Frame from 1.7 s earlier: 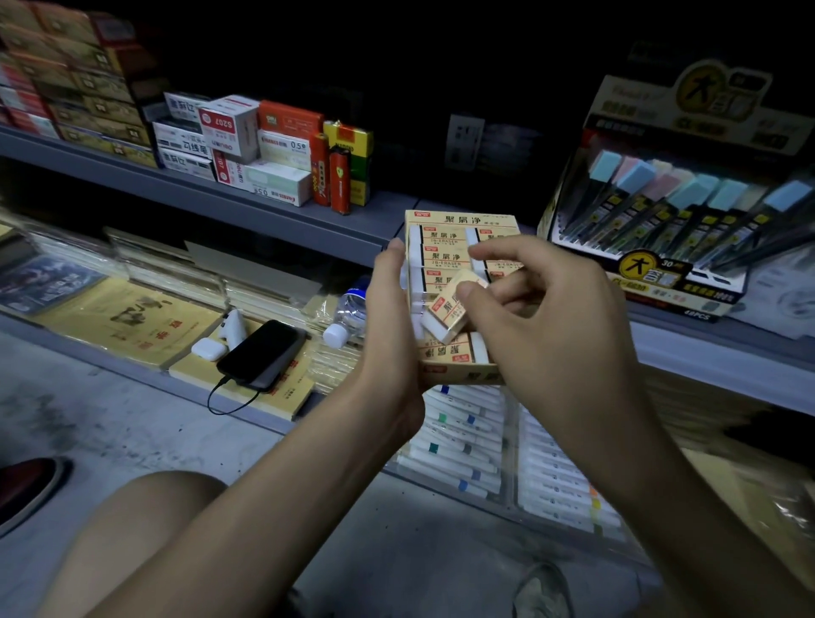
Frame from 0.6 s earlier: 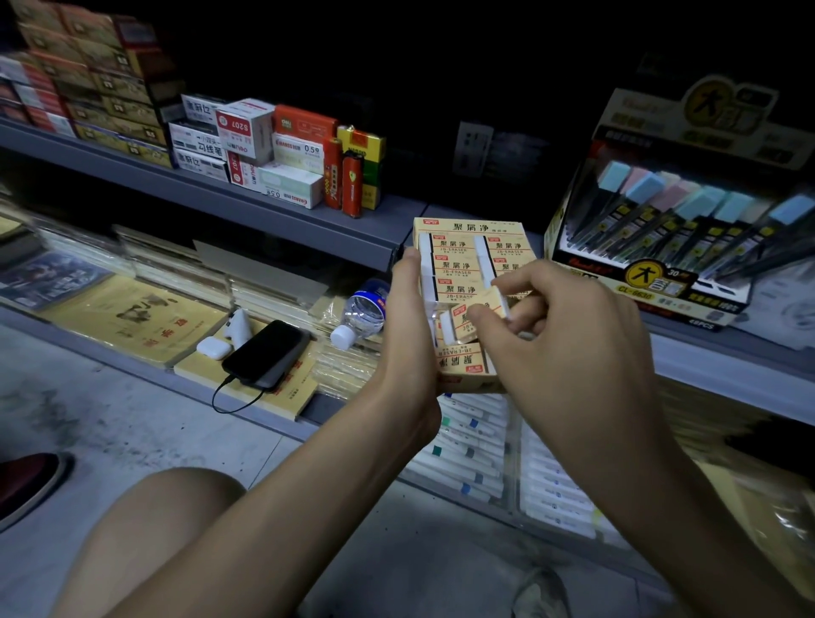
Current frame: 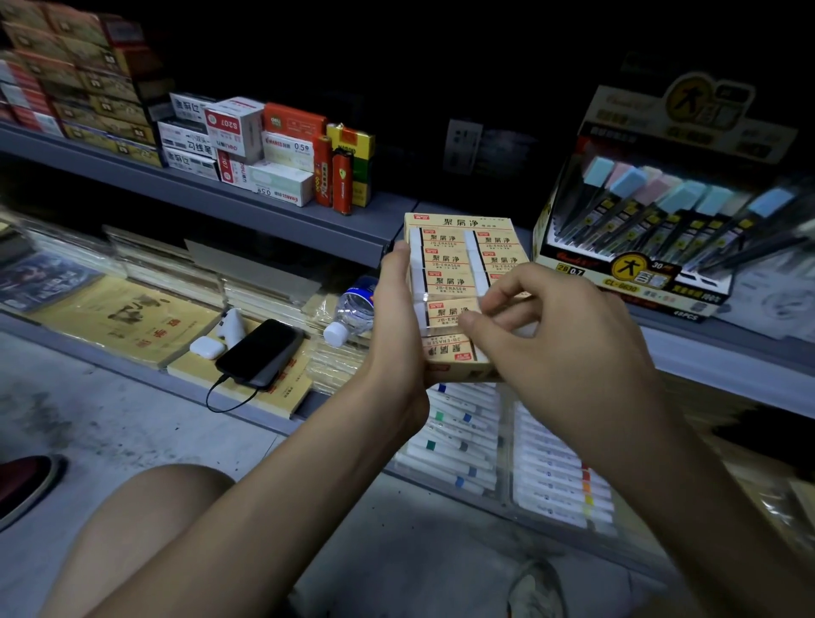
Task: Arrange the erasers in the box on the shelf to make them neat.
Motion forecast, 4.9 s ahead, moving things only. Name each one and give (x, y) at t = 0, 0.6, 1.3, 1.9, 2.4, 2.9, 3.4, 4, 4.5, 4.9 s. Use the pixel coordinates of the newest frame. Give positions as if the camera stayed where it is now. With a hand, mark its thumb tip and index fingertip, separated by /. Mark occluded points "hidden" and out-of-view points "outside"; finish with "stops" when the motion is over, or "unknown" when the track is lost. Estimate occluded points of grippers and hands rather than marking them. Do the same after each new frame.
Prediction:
yellow cardboard eraser box: (466, 296) (471, 298) (480, 298) (468, 298) (476, 299) (478, 299) (465, 297) (470, 295) (484, 297) (474, 299)
eraser in yellow sleeve: (448, 349) (455, 351) (538, 302) (514, 304) (496, 306) (508, 292) (456, 301) (451, 307) stops
eraser in yellow sleeve: hidden hidden (510, 349) (507, 350) (506, 351) (505, 355) (488, 351) (491, 353) (494, 355) (500, 352)
left hand: (411, 243)/(488, 266) (457, 313)/(493, 296) (449, 308)/(478, 292) (424, 269)/(485, 275) (423, 248)/(482, 265) (424, 254)/(488, 271) (425, 248)/(488, 266) (419, 243)/(497, 270) (419, 238)/(503, 261) (411, 241)/(491, 269)
right hand: (458, 305)/(484, 314) (460, 346)/(495, 313) (542, 280)/(515, 275) (441, 330)/(474, 314) (489, 296)/(476, 273) (496, 299)/(491, 285) (449, 288)/(480, 280) (438, 331)/(479, 303) (479, 350)/(484, 344) (486, 353)/(496, 344)

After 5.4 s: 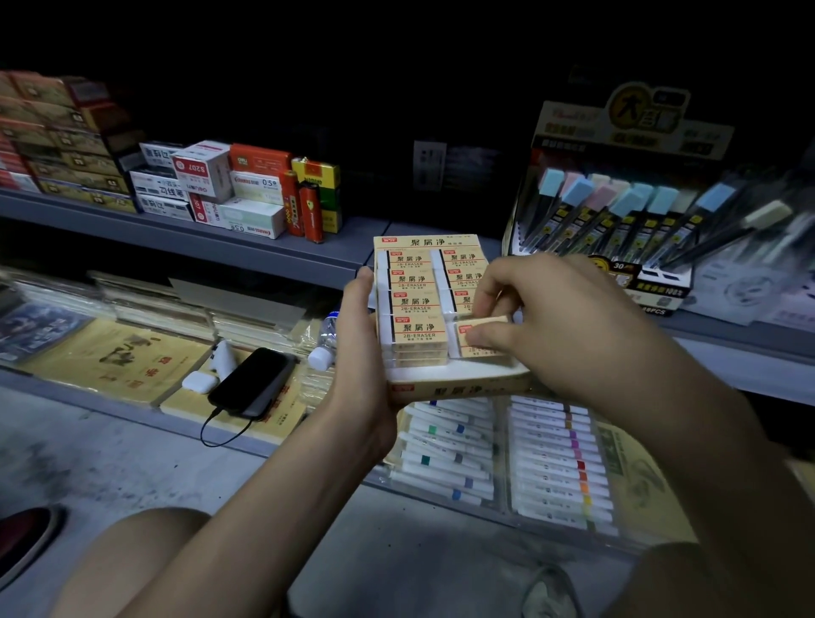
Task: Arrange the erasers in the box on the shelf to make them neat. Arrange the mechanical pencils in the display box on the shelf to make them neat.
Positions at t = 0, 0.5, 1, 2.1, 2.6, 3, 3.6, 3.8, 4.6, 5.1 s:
yellow cardboard eraser box: (442, 316) (443, 317) (443, 319) (430, 315) (429, 316) (438, 316) (439, 317) (439, 316) (432, 293) (429, 255)
eraser in yellow sleeve: (415, 330) (417, 330) (416, 330) (412, 329) (413, 329) (409, 331) (409, 330) (406, 327) (396, 304) (402, 256)
eraser in yellow sleeve: (481, 336) (482, 344) (482, 344) hidden hidden (473, 346) (473, 341) (475, 334) (457, 323) (451, 280)
left hand: (372, 269)/(451, 286) (376, 269)/(453, 288) (374, 270)/(448, 288) (359, 266)/(442, 285) (363, 266)/(443, 292) (366, 262)/(441, 284) (375, 265)/(446, 287) (373, 265)/(443, 295) (403, 355)/(390, 280) (392, 304)/(378, 268)
right hand: (461, 333)/(481, 318) (473, 347)/(476, 321) (461, 320)/(510, 307) (401, 362)/(456, 311) (393, 367)/(446, 310) (448, 330)/(496, 299) (456, 360)/(487, 312) (453, 348)/(495, 320) (454, 360)/(485, 362) (446, 309)/(458, 303)

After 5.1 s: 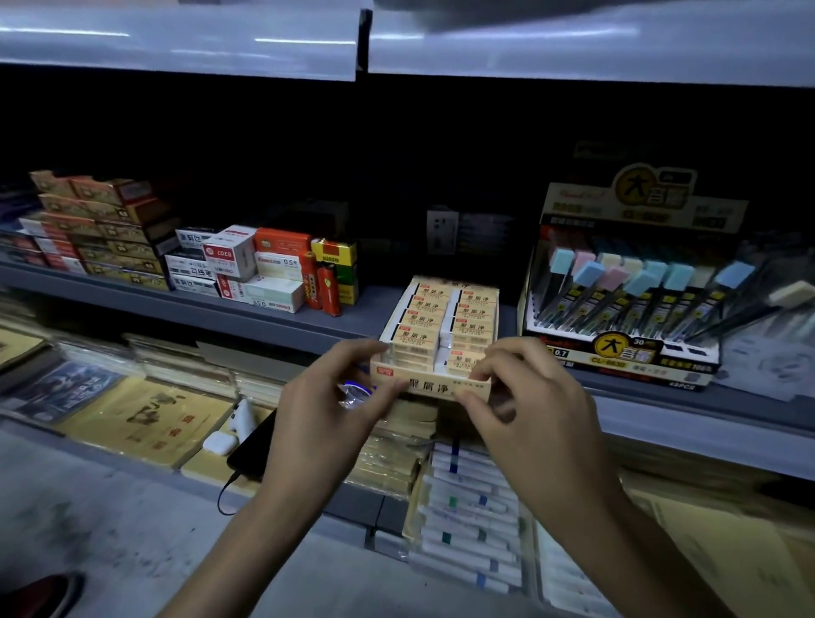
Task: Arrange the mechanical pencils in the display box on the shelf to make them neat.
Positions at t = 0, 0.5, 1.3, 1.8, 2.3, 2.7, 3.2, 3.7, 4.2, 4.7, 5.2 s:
yellow cardboard eraser box: (442, 336) (450, 310) (453, 317) stops
eraser in yellow sleeve: (415, 336) (427, 307) stops
eraser in yellow sleeve: (465, 361) (469, 327) (475, 331) stops
left hand: (406, 388)/(392, 351) (420, 336)/(403, 326) (457, 382)/(441, 336) (672, 411)/(652, 342) (752, 355)/(756, 321) (751, 341)/(736, 307) (751, 348)/(722, 305) (716, 354)/(689, 307) (721, 350)/(680, 307) (718, 347)/(689, 304) (732, 345)/(715, 306)
right hand: (460, 393)/(473, 388) (471, 353)/(482, 349) (512, 380)/(510, 358) (694, 362)/(692, 334) outside/(813, 271) outside/(806, 243) (752, 269)/(749, 245) (731, 255)/(730, 246) (725, 255)/(723, 256) (716, 264)/(712, 264) outside/(808, 252)

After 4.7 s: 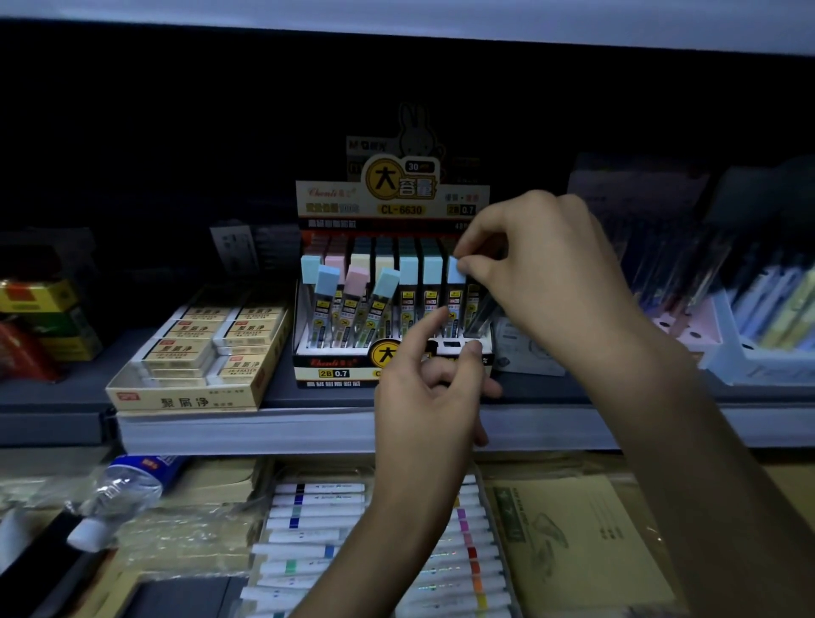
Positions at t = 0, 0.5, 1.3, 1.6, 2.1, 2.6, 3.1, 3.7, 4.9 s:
pencil lead case with cream cap: (485, 312) (485, 312) (510, 270) (512, 272) (509, 274) (506, 278) (488, 291) (484, 297) hidden
left hand: (472, 339)/(448, 298) (480, 336)/(465, 296) (491, 337)/(472, 298) (488, 336)/(498, 321) (484, 348)/(468, 298) (506, 351)/(474, 298) (509, 351)/(466, 307) (501, 349)/(471, 308) (291, 343)/(277, 310)
right hand: (460, 252)/(457, 252) (547, 219)/(525, 229) (524, 207)/(539, 212) (518, 213)/(528, 216) (510, 230)/(532, 227) (505, 233)/(518, 234) (486, 246)/(483, 251) (478, 261)/(483, 260) (319, 263)/(322, 248)

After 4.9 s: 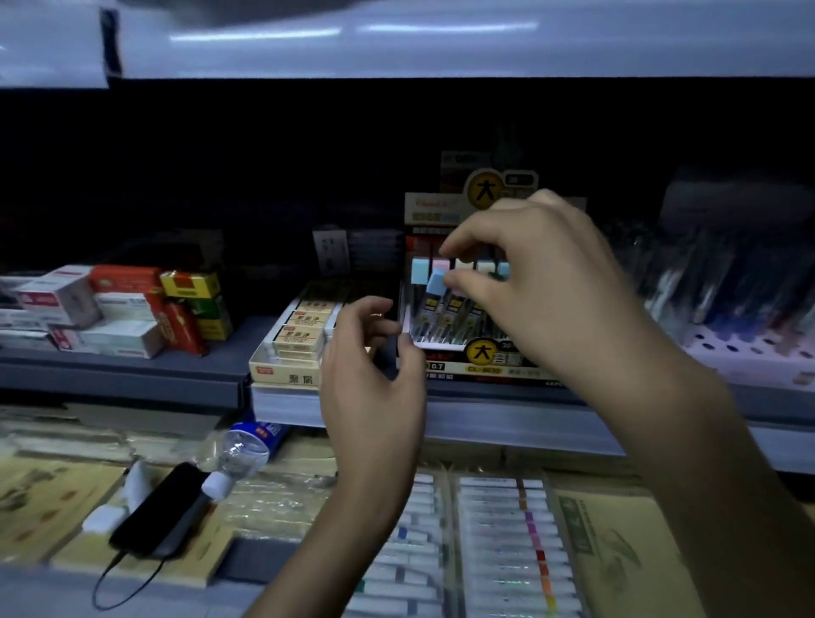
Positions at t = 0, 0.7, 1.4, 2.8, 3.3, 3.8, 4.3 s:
pencil lead case with blue cap: (429, 306) (420, 296) (414, 301) (417, 290) stops
pencil lead case with pink cap: (447, 313) (447, 313) (447, 313) (437, 299) stops
pencil lead case with teal cap: (470, 319) (470, 319) (470, 319) (470, 319) (470, 319) (469, 303) (458, 302)
left hand: (407, 334)/(398, 305) (405, 319)/(408, 302) (405, 313)/(403, 307) (441, 334)/(434, 309) (446, 334)/(440, 318) (460, 336)/(451, 317) (457, 336)/(449, 315)
right hand: (443, 266)/(444, 252) (421, 256)/(417, 254) (411, 257)/(403, 258) (434, 265)/(431, 269) (460, 238)/(451, 240) (472, 271)/(471, 262) (458, 270)/(456, 266)

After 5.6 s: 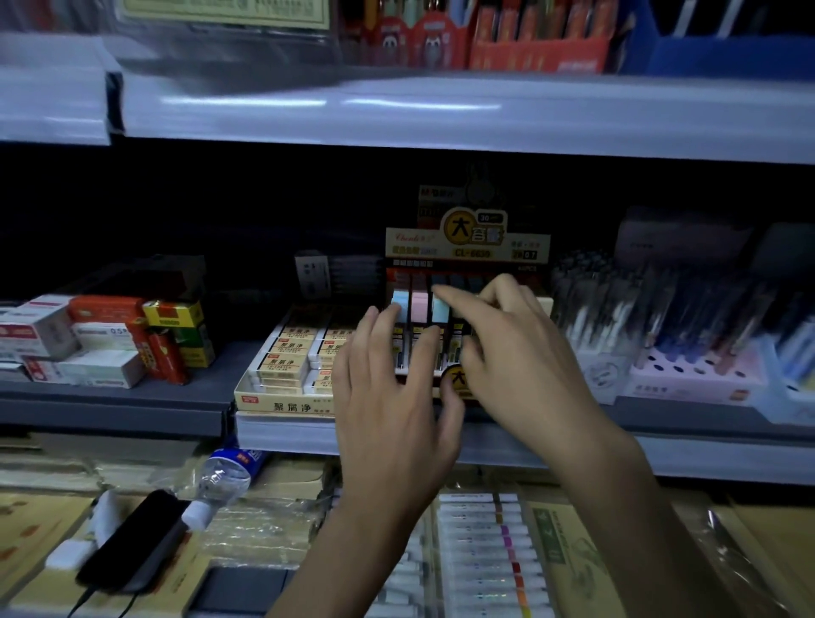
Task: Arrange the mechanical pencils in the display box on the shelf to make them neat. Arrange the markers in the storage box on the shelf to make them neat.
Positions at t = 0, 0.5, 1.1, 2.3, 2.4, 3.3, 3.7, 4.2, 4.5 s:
left hand: (439, 377)/(424, 334) (449, 385)/(443, 339) (525, 403)/(513, 339) (409, 387)/(387, 319) (410, 391)/(387, 325) (418, 516)/(406, 428) outside/(342, 559) outside/(308, 617) outside/(305, 610)
right hand: (468, 338)/(438, 275) (518, 306)/(499, 263) (586, 335)/(557, 290) (468, 383)/(435, 333) (464, 389)/(436, 340) (472, 522)/(480, 435) outside/(464, 553) outside outside

